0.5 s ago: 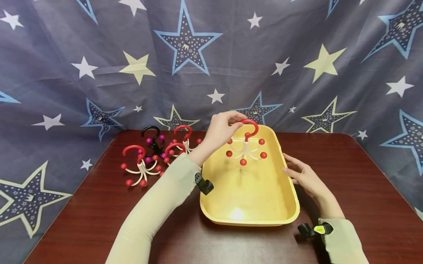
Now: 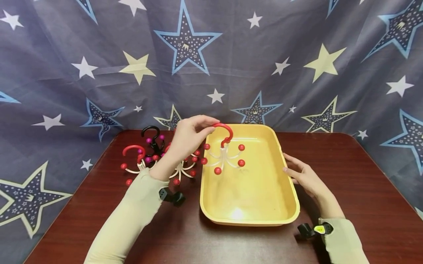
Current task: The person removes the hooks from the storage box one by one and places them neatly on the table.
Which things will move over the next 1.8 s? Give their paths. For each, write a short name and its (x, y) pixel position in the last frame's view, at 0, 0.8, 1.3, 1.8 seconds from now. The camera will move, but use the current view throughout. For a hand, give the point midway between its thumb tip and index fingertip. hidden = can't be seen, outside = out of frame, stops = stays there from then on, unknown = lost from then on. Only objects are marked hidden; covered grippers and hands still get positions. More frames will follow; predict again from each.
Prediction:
red and white multi-prong hook: (224, 150) (178, 170) (161, 180) hidden
left hand: (213, 125) (161, 145) (142, 157) unknown

